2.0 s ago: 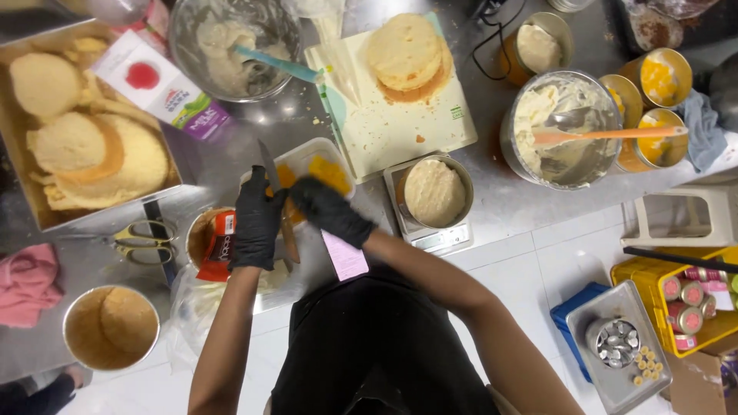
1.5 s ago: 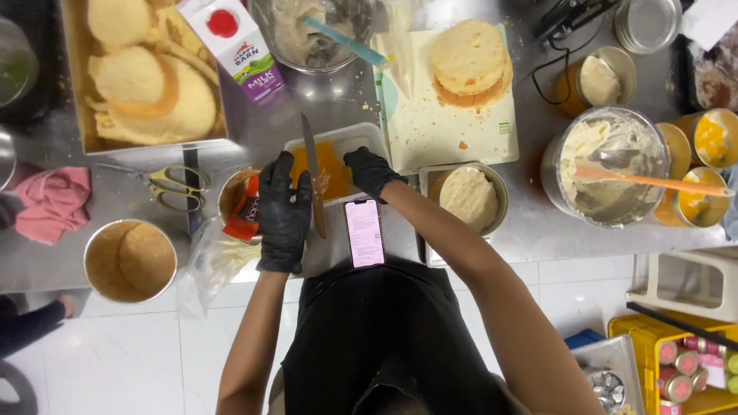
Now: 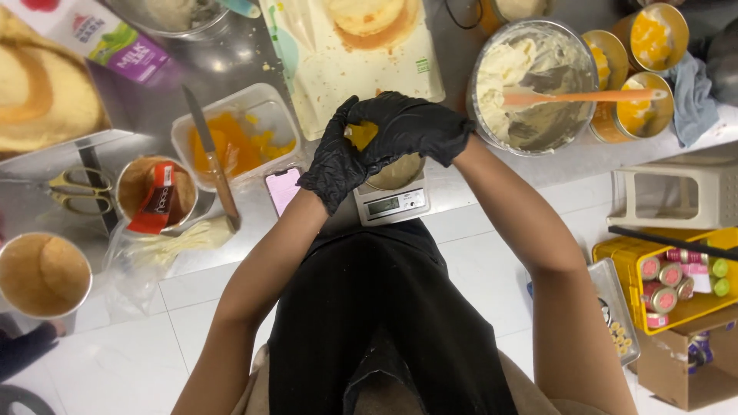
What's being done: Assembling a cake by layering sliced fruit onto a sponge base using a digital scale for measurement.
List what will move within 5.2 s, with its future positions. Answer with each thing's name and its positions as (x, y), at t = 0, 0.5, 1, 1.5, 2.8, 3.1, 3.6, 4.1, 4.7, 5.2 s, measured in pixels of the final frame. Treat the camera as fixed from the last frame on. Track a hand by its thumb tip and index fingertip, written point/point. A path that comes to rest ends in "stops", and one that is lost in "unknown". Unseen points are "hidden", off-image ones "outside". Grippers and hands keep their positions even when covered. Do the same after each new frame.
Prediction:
large handful of yellow fruit cubes: (362, 135) (398, 143) (373, 140) (359, 146) (323, 152) (336, 155) (352, 164) (336, 159) (327, 155) (360, 164)
left hand: (353, 99)/(381, 99) (390, 113)/(408, 116) (365, 116)/(385, 112) (348, 123)/(370, 115) (309, 133)/(333, 122) (325, 137)/(353, 128) (342, 144)/(356, 141) (329, 139)/(357, 128) (321, 136)/(347, 120) (353, 144)/(366, 143)
right hand: (367, 154)/(350, 114) (418, 124)/(405, 116) (444, 140)/(444, 130) (417, 194)/(430, 179) (398, 137)/(396, 117) (398, 137)/(389, 109) (377, 160)/(373, 136) (401, 153)/(390, 134) (410, 157)/(395, 140) (374, 171)/(371, 146)

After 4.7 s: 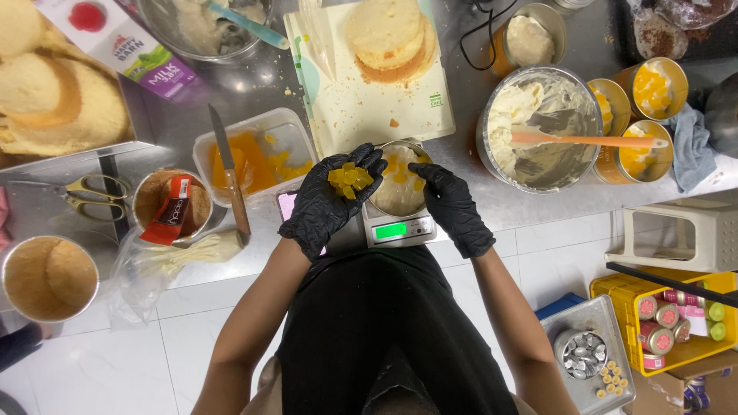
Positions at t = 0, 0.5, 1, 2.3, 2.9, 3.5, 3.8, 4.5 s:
large handful of yellow fruit cubes: (349, 180) (377, 188) (345, 180) (369, 187) (351, 176) (358, 180) (372, 186) (328, 171)
left hand: (344, 161)/(369, 147) (371, 169)/(383, 168) (341, 160)/(361, 145) (365, 166)/(385, 147) (342, 158)/(361, 141) (349, 161)/(366, 148) (369, 168)/(386, 157) (322, 155)/(336, 140)
right hand: (426, 185)/(413, 168) (392, 197)/(392, 174) (416, 205)/(403, 184) (370, 210)/(372, 169) (396, 202)/(385, 179) (402, 189)/(396, 160) (385, 198)/(383, 173) (395, 179)/(390, 162)

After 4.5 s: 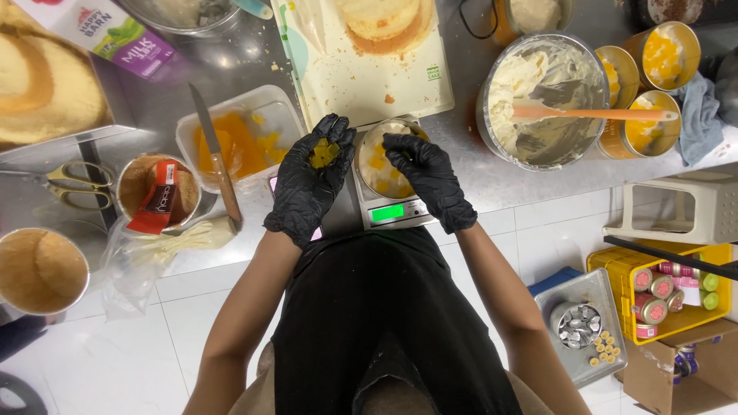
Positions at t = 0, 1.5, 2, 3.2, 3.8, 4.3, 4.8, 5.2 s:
large handful of yellow fruit cubes: (323, 153) (378, 151) (383, 154) (392, 131) (395, 140) (402, 152) (392, 154) (392, 154)
left hand: (315, 135)/(330, 119) (372, 169)/(374, 147) (346, 150)/(350, 130) (366, 147)/(376, 126) (364, 148)/(374, 130) (386, 153)/(394, 134) (358, 148)/(364, 120) (360, 128)/(386, 115)
right hand: (393, 160)/(387, 142) (388, 158)/(385, 141) (399, 146)/(395, 131) (394, 154)/(395, 134) (381, 160)/(381, 130) (405, 162)/(408, 144) (403, 174)/(397, 154) (402, 167)/(398, 148)

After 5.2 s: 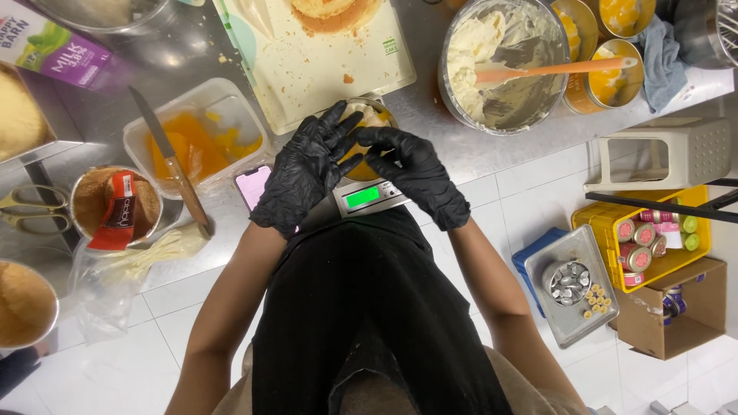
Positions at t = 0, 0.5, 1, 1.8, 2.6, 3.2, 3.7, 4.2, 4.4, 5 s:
small handful of yellow fruit cubes: (236, 143) (236, 143) (257, 151) (257, 155) (253, 159) (253, 157) (251, 127) (339, 141) (342, 147) (357, 164)
left hand: (321, 124)/(347, 106) (240, 131)/(229, 107) (255, 146)/(262, 144) (248, 159)/(266, 148) (270, 149)/(274, 150) (258, 157)/(270, 156) (257, 103)/(273, 110) (344, 120)/(355, 110) (346, 126)/(355, 113) (359, 143)/(370, 135)
right hand: (371, 158)/(364, 139) (373, 158)/(366, 136) (389, 160)/(384, 138) (418, 149)/(414, 123) (429, 144)/(429, 120) (430, 144)/(429, 122) (350, 156)/(340, 125) (388, 152)/(381, 129) (404, 137)/(399, 116) (378, 155)/(373, 133)

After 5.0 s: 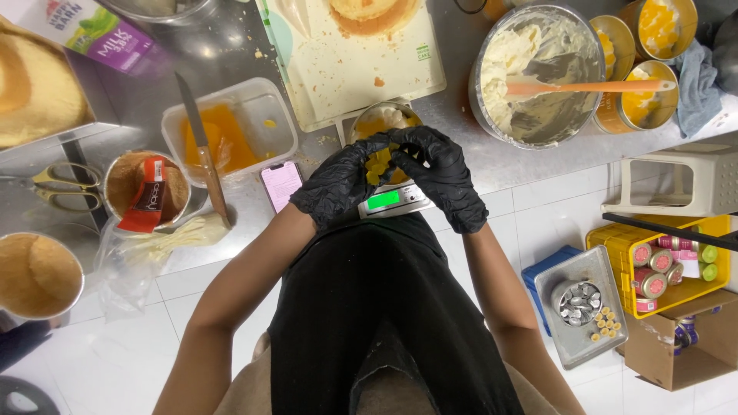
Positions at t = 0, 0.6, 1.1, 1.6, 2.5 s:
round gold cake tin with cream: (387, 142) (393, 141) (543, 184) (600, 124) (581, 135)
large handful of yellow fruit cubes: (390, 133) (400, 139) (552, 183) (602, 124) (585, 137)
small handful of yellow fruit cubes: (377, 165) (323, 163) (317, 162) (309, 179) (198, 248)
left hand: (378, 143)/(390, 137) (326, 136)/(345, 133) (316, 135)/(335, 132) (304, 149)/(326, 143) (169, 244)/(168, 216)
right hand: (397, 157)/(394, 135) (431, 152)/(432, 156) (576, 208)/(566, 213) (627, 136)/(618, 136) outside

